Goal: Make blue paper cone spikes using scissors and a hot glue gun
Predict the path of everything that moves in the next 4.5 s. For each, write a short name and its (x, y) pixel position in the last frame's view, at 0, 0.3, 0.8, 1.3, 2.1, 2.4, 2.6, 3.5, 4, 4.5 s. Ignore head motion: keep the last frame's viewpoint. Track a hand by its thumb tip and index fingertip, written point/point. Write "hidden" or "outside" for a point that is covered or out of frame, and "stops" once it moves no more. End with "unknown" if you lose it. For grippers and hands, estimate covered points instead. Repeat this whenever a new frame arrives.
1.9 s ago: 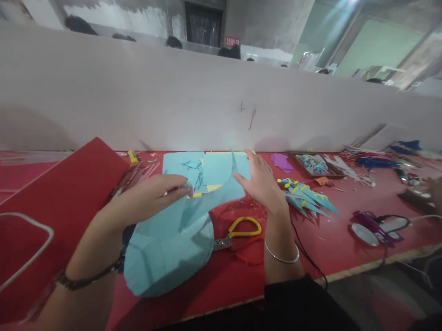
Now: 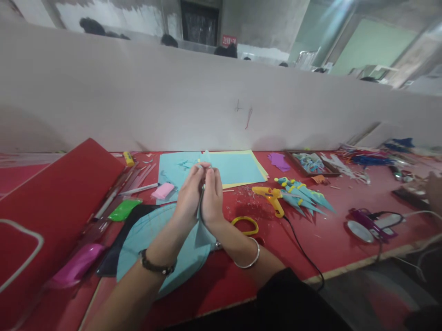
blue paper offcuts: (201, 225) (205, 226) (226, 199) (233, 219) (204, 189) (180, 176) (174, 173) (196, 200) (190, 198) (190, 202)
left hand: (202, 168)/(208, 169) (201, 170)/(204, 156) (225, 209)/(222, 174) (242, 231)/(225, 189) (217, 187)/(213, 188) (173, 160)/(170, 164) (165, 162)/(166, 164) (193, 204)/(196, 180) (189, 204)/(182, 206) unknown
right hand: (210, 168)/(204, 176) (210, 169)/(206, 177) (247, 151)/(236, 161) (241, 157)/(238, 163) (256, 145)/(244, 152) (206, 174)/(204, 158) (181, 204)/(182, 173) (194, 207)/(203, 206) (197, 203)/(194, 189) (194, 204)/(210, 203)

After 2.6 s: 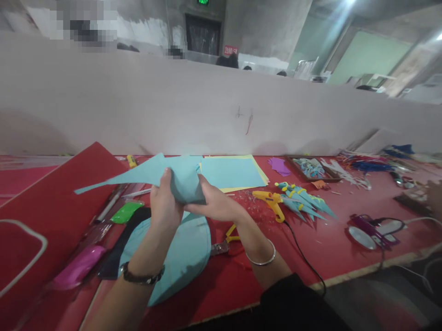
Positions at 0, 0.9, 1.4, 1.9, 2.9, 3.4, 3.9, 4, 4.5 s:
blue paper offcuts: (177, 177) (198, 203) (191, 201) (192, 205) (191, 216) (190, 200) (201, 200) (204, 188) (183, 186)
left hand: (169, 166)/(170, 168) (195, 207)/(198, 183) (191, 207)/(184, 209) unknown
right hand: (183, 207)/(184, 177) (196, 210)/(205, 209) (199, 206)/(196, 193) (196, 207)/(212, 206) (195, 204)/(211, 206) (195, 183)/(191, 173) (206, 174)/(201, 167) (211, 171)/(208, 163) (227, 164)/(226, 158)

